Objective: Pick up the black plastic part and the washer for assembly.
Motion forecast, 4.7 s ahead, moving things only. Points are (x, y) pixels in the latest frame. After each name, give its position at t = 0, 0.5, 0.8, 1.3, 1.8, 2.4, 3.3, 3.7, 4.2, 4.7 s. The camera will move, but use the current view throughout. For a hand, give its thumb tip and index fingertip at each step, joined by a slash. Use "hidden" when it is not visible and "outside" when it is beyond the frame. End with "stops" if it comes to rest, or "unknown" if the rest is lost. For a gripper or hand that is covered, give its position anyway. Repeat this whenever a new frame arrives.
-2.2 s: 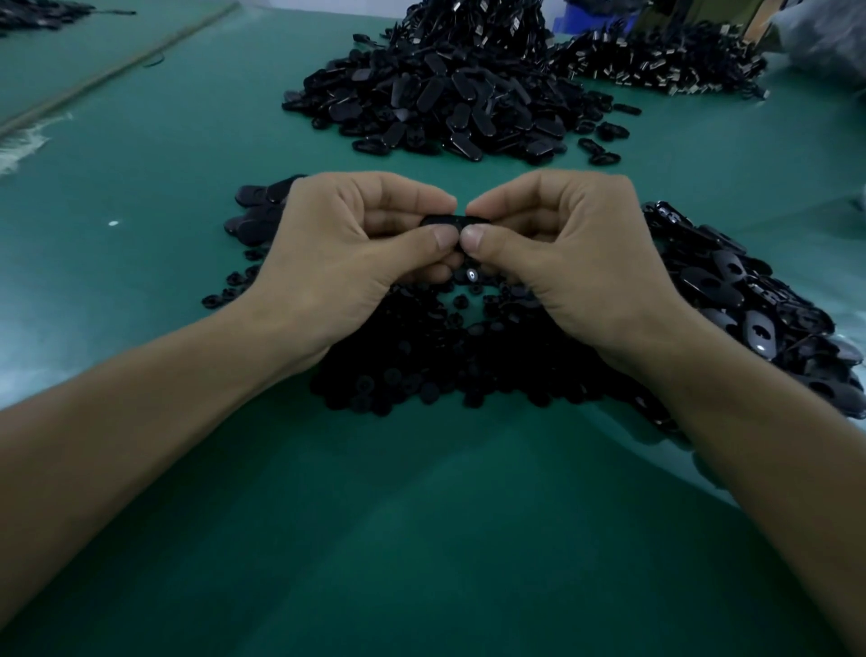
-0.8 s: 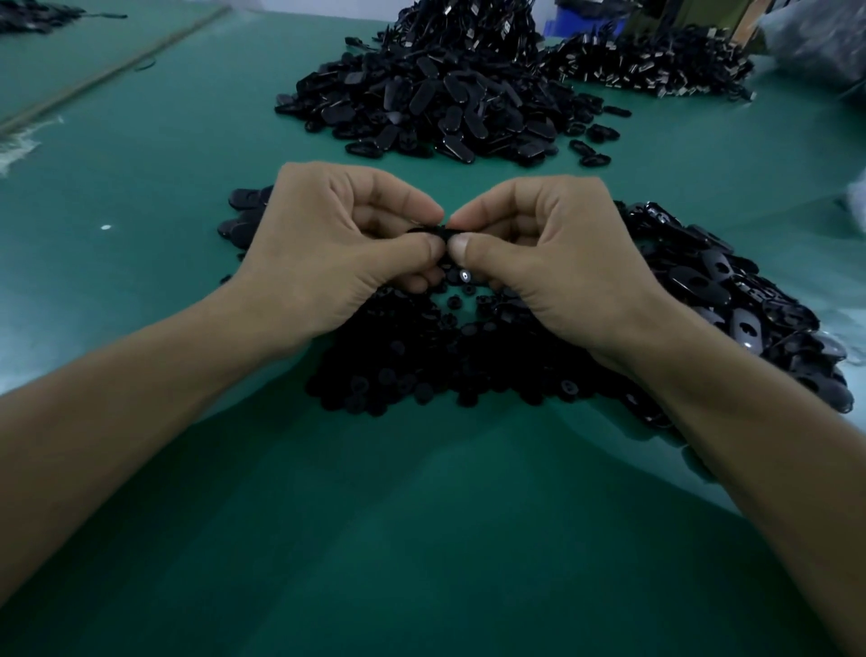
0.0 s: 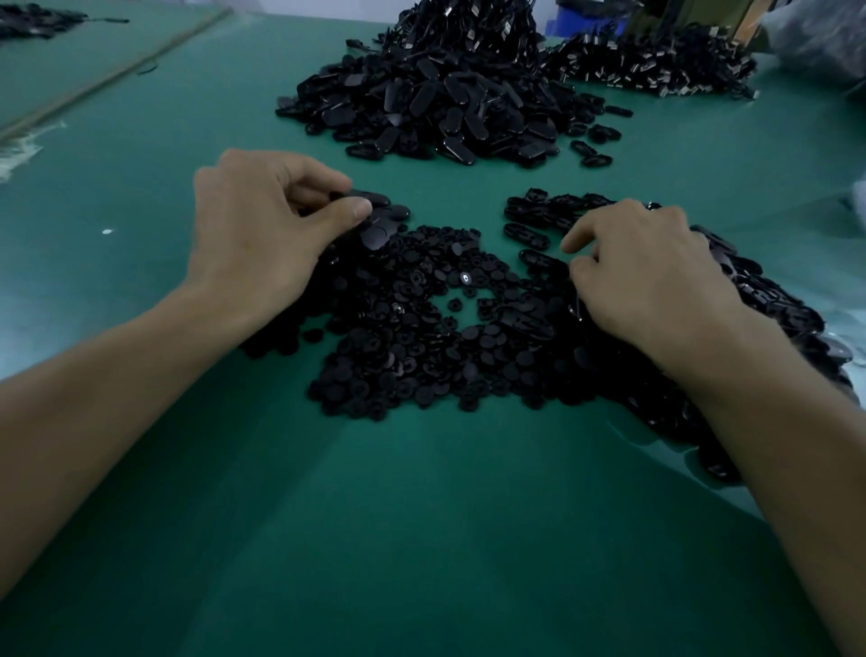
black oval plastic part: hidden (523, 219) (477, 217) (458, 215) (430, 210) (432, 225) (432, 224) (432, 218) (442, 222) (434, 219)
small black round washer: hidden hidden hidden hidden hidden hidden (472, 221) (476, 215) (473, 217) (482, 205)
left hand: (369, 194)/(353, 177) (387, 196)/(391, 196) (463, 235)/(457, 198) (441, 223)/(443, 199) (417, 212)/(415, 201) (420, 223)/(418, 212) (425, 231)/(421, 211) (423, 223)/(424, 202) (438, 230)/(438, 205) (426, 225)/(424, 204)
right hand: (590, 255)/(569, 241) (536, 221)/(516, 184) (494, 209)/(486, 189) (481, 216)/(486, 204) (460, 274)/(457, 268) (470, 252)/(462, 261) (471, 230)/(469, 212) (472, 229)/(482, 207) (474, 225)/(464, 199) (480, 222)/(477, 202)

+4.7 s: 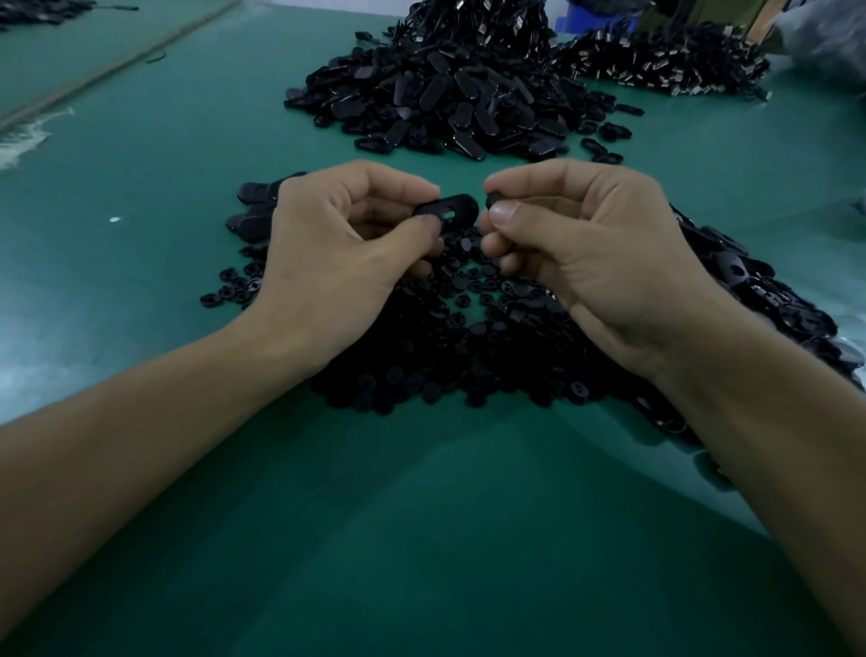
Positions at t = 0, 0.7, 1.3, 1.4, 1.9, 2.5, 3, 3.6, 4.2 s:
black oval plastic part: (445, 214) (445, 213) (454, 217) (453, 217) (453, 222) (436, 222) (458, 229) stops
small black round washer: (494, 201) (485, 200) (471, 211) (466, 218) (461, 223) hidden hidden hidden hidden
left hand: (437, 219)/(436, 199) (438, 222)/(439, 202) (448, 225)/(451, 201) (452, 227)/(452, 203) (454, 235)/(457, 209) (440, 218)/(434, 195) (459, 240)/(443, 210) stops
right hand: (492, 217)/(489, 198) (488, 206)/(494, 199) (475, 213)/(468, 200) (472, 217)/(466, 207) (471, 225)/(458, 216) (448, 233)/(430, 208) (467, 240)/(477, 228) (463, 241)/(473, 236) (463, 243)/(470, 238)

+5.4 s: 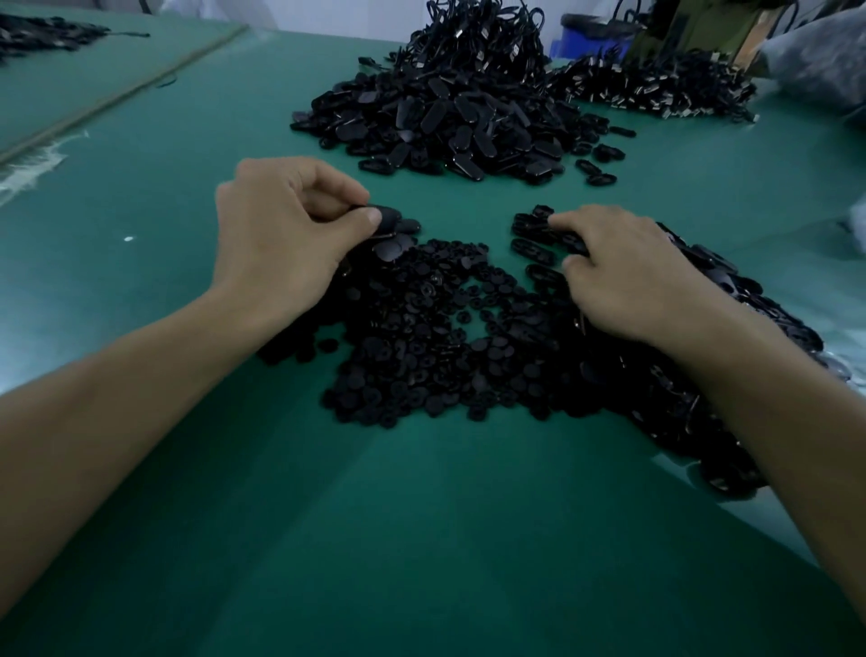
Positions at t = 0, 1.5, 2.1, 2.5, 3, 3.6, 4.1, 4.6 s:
black oval plastic part: hidden (471, 253) (466, 248) (449, 216) (424, 209) (440, 224) (442, 232) (460, 245)
left hand: (383, 205)/(372, 199) (462, 250)/(459, 241) (439, 227)/(445, 238) (471, 241)/(463, 223) (426, 222)/(436, 214) (430, 232)/(445, 200) (434, 245)/(434, 215) (451, 255)/(458, 229)
right hand: (572, 255)/(552, 213) (487, 259)/(467, 239) (487, 244)/(477, 232) (460, 247)/(457, 226) (449, 293)/(453, 297) (483, 250)/(476, 250) (487, 250)/(491, 243) (479, 242)/(488, 234)

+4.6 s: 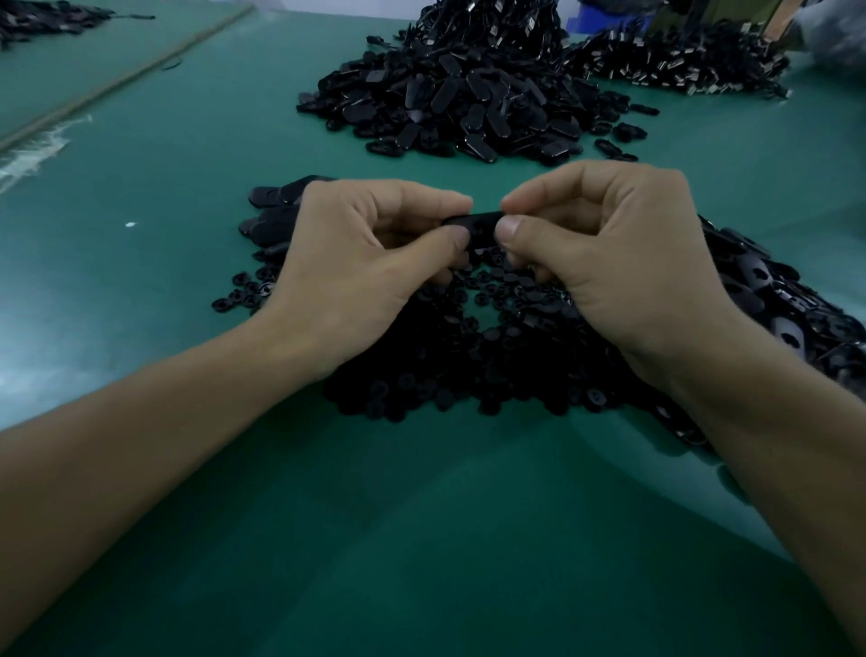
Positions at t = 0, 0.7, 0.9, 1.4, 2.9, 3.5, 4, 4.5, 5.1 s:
black oval plastic part: (472, 228) (470, 226) (465, 226) (444, 222) (460, 235) (424, 206) (380, 198) hidden hidden
small black round washer: (498, 219) (481, 225) (475, 226) hidden hidden hidden hidden hidden hidden
black oval plastic part: hidden hidden hidden hidden hidden hidden hidden (518, 221) (479, 211)
left hand: (463, 239)/(471, 210) (468, 243)/(474, 211) (460, 239)/(471, 215) (454, 226)/(455, 202) (461, 248)/(449, 223) (421, 203)/(417, 184) (391, 199)/(382, 193) (425, 170)/(421, 204) (461, 211)/(461, 211)
right hand: (493, 225)/(503, 215) (478, 230)/(481, 221) (476, 232)/(470, 222) (461, 237)/(445, 215) (467, 239)/(483, 238) (571, 224)/(545, 198) (520, 254)/(532, 246) (508, 232)/(532, 211) (482, 258)/(493, 201)

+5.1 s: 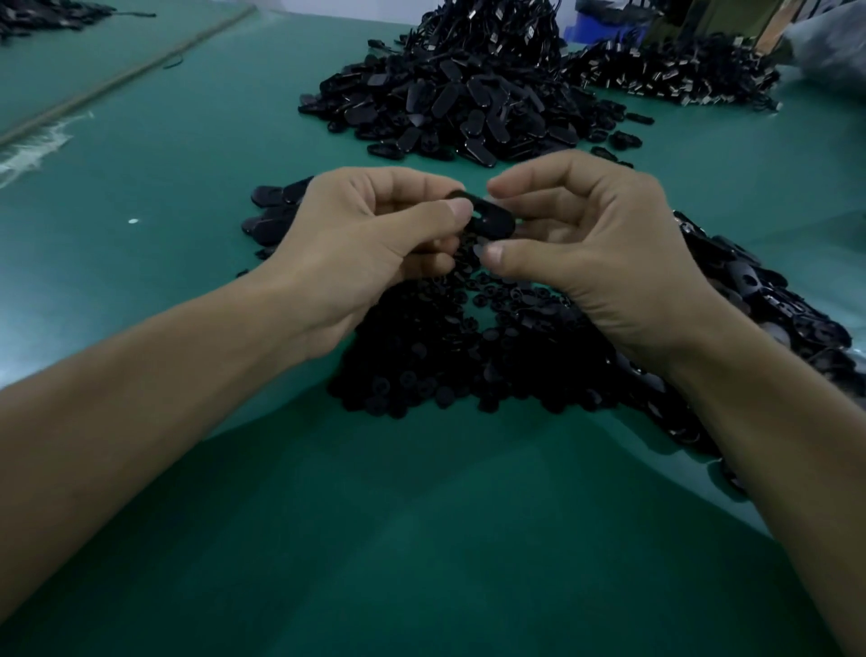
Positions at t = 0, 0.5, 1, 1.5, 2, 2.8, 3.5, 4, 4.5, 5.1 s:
black oval plastic part: (480, 214) (487, 205) (437, 192) (456, 202) (459, 216) (464, 221) (465, 233) (462, 238) (454, 242) (462, 240)
left hand: (463, 214)/(463, 214) (464, 198)/(463, 199) (446, 204)/(448, 200) (459, 221)/(471, 187) (451, 226)/(452, 210) (458, 231)/(461, 202) (464, 245)/(471, 213) (459, 246)/(477, 218) (464, 251)/(479, 225) (471, 256)/(467, 213)
right hand: (483, 260)/(495, 205) (502, 217)/(504, 206) (472, 286)/(469, 277) (475, 252)/(481, 263) (483, 242)/(481, 259) (485, 231)/(478, 222) (481, 232)/(477, 220) (469, 244)/(486, 229) (496, 248)/(464, 245) (477, 247)/(478, 228)

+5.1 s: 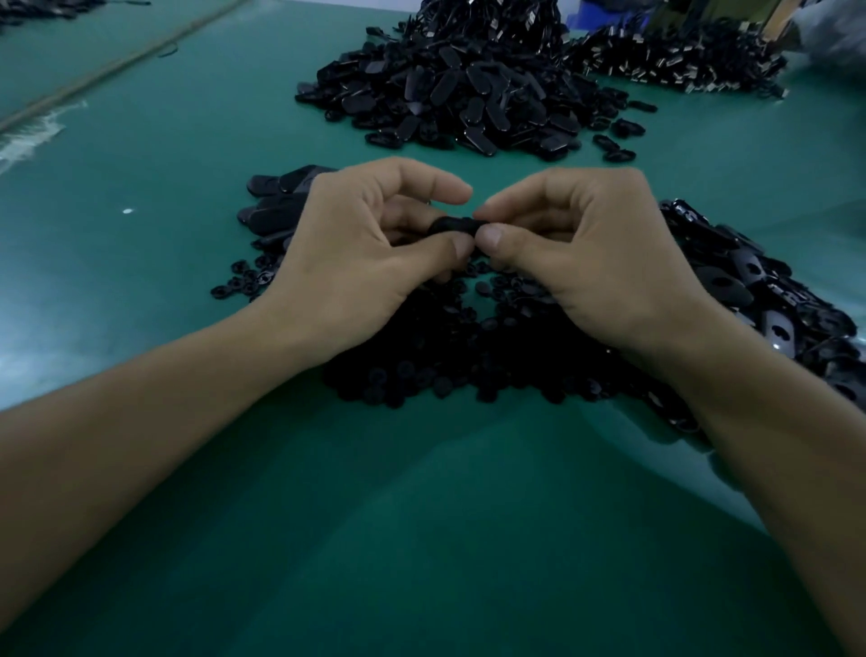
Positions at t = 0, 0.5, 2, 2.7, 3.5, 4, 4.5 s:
black oval plastic part: (460, 228) (465, 227) (380, 191) hidden hidden hidden hidden
black oval plastic part: hidden hidden hidden (525, 225) (476, 203) (453, 183) (455, 192)
left hand: (469, 244)/(465, 200) (464, 246)/(452, 217) (398, 192)/(384, 166) (455, 195)/(450, 196) (461, 207)/(452, 180) (459, 205)/(469, 189) (451, 213)/(458, 159)
right hand: (476, 236)/(477, 216) (479, 233)/(484, 225) (577, 248)/(546, 232) (547, 204)/(517, 204) (496, 212)/(501, 189) (478, 256)/(468, 250) (482, 265)/(475, 277)

